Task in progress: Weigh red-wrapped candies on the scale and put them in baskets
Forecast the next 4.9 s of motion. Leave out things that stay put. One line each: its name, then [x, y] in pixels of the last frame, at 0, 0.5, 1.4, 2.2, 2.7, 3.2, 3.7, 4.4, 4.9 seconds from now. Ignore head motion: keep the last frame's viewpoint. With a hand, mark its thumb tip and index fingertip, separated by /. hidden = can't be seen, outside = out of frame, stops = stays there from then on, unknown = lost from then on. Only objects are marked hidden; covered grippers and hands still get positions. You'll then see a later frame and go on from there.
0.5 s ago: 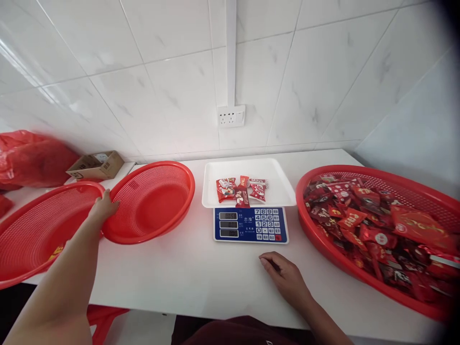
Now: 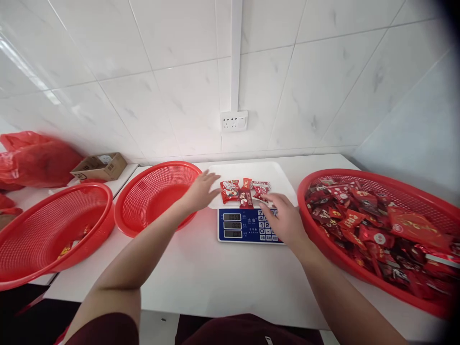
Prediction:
red and white candy packet: [229, 191] [214, 181] [187, 193] stops
dark red candy packet: [246, 198] [246, 198] [228, 190] [168, 207] stops
white-edged red candy packet: [260, 194] [259, 195] [267, 189] [161, 223] stops
small orange-red candy: [247, 183] [247, 183] [247, 183] [246, 184] [202, 190] [159, 195] stops
maroon candy packet with white lettering: [260, 185] [260, 185] [260, 185] [260, 185] [260, 185] [207, 174] [150, 208] stops
orange-red candy packets: hidden hidden hidden hidden hidden hidden hidden [355, 214] [328, 176]
left hand: [221, 188]/[220, 177] [211, 181]/[213, 167] [228, 193]/[227, 195] [190, 228]/[188, 217] [190, 228]/[188, 215] [193, 225]/[187, 211] [197, 223]/[195, 211] [234, 236]/[236, 226] [235, 239]/[238, 229]
right hand: [263, 204]/[260, 197] [256, 197]/[253, 186] [265, 191]/[262, 187] [242, 188]/[238, 186] [221, 182]/[220, 166] [212, 180]/[211, 164] [342, 224]/[336, 196] [354, 216]/[342, 208] [308, 183]/[306, 175]

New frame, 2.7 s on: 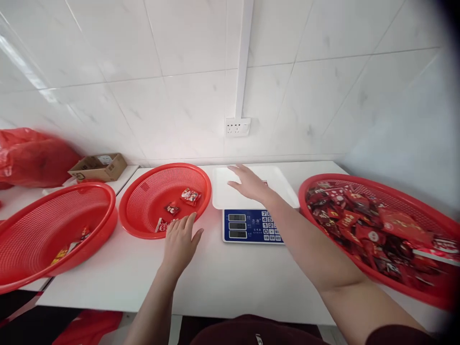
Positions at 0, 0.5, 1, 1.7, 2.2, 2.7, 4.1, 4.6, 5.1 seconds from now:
small orange-red candy: [205, 192] [163, 197] stops
maroon candy packet with white lettering: [264, 183] [214, 176] [154, 209] stops
dark red patterned candy packet: hidden hidden hidden hidden [308, 175] [238, 198] stops
small dark candy packet: hidden hidden hidden hidden [305, 191] [253, 184] [250, 192] stops
orange-red candy packets: hidden hidden hidden [346, 216] [323, 181] [264, 177] [262, 189] stops
left hand: [199, 228]/[196, 216] [201, 225]/[195, 212] [207, 223]/[204, 211] [243, 236]/[244, 226] [243, 239]/[246, 229] [232, 245]/[235, 235] [234, 247]/[238, 237] [260, 269]/[256, 269] [264, 276]/[265, 275]
right hand: [229, 183]/[228, 168] [222, 181]/[220, 166] [343, 224]/[336, 198] [354, 217]/[342, 210] [313, 185]/[310, 178] [259, 179]/[258, 175] [286, 172]/[279, 160] unknown

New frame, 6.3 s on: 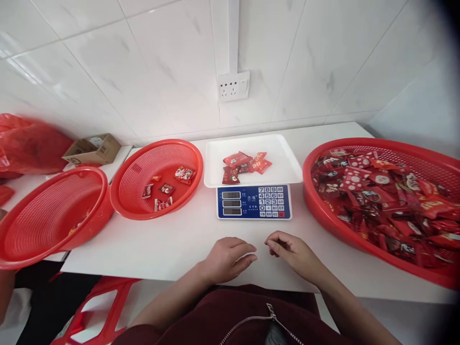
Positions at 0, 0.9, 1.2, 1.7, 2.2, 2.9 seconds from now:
red plastic basket: [157, 178] [157, 178] [157, 178] [157, 178] [157, 178] [147, 167]
left hand: [254, 258]/[257, 251] [236, 196]/[238, 196] [260, 170]/[257, 166] [345, 195]/[353, 179] [278, 217]/[280, 210] [145, 197]/[147, 189]
right hand: [267, 241]/[266, 248] [256, 239]/[252, 242] [257, 239]/[253, 242] [259, 242]/[257, 249] [258, 242]/[253, 244] [256, 239]/[252, 242]

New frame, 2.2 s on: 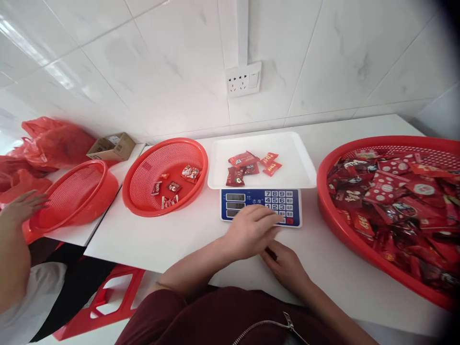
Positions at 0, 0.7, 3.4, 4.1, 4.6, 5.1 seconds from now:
red plastic basket: [165, 176] [155, 166] [148, 165] [135, 187] [106, 181] [105, 180]
left hand: [281, 227]/[284, 219] [151, 195]/[154, 187] [105, 188]/[104, 176] [165, 200]/[167, 192] [136, 186]/[135, 183] [142, 193]/[142, 186]

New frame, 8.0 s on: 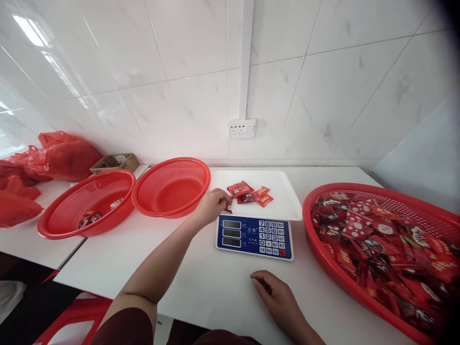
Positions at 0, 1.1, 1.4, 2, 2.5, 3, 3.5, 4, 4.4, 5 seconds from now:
dark red patterned candy packet: [228, 204] [190, 189] stops
small dark candy packet: [246, 198] [245, 198] [244, 190] [205, 188] [178, 187] stops
orange-red candy packets: [262, 196] [262, 196] [262, 196] [262, 196] [261, 198] [229, 175] [160, 193] stops
large red candy packet: [239, 189] [225, 184] [208, 187] hidden hidden hidden [176, 200] stops
left hand: [224, 202]/[231, 205] [218, 184]/[222, 174] [199, 184]/[206, 181] [182, 205]/[181, 195] [175, 211]/[179, 203] [176, 214]/[176, 206] [169, 210]/[167, 204] [188, 212]/[184, 202] [216, 212]/[216, 203] [229, 200]/[229, 191]
right hand: [254, 278]/[250, 281] [249, 202]/[242, 198] [242, 190]/[236, 189] [201, 172]/[206, 159] [261, 207]/[255, 188] [219, 176]/[219, 170] [299, 200]/[298, 181] [358, 231]/[346, 213] [366, 210]/[367, 211] [353, 228]/[348, 210]

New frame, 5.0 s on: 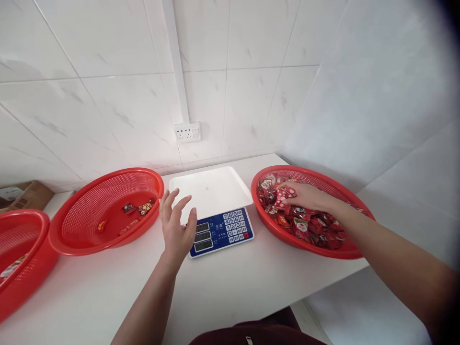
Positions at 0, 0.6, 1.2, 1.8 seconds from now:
small red and white candy: hidden hidden [294, 202] [200, 203]
small orange-red candy: hidden hidden [299, 194] [221, 193]
left hand: [193, 209]/[191, 200] [181, 208]/[179, 197] [188, 211]/[188, 200] [179, 209]/[180, 200]
right hand: [283, 199]/[277, 188] [293, 231]/[273, 214] [287, 196]/[284, 190] [214, 194]/[212, 184]

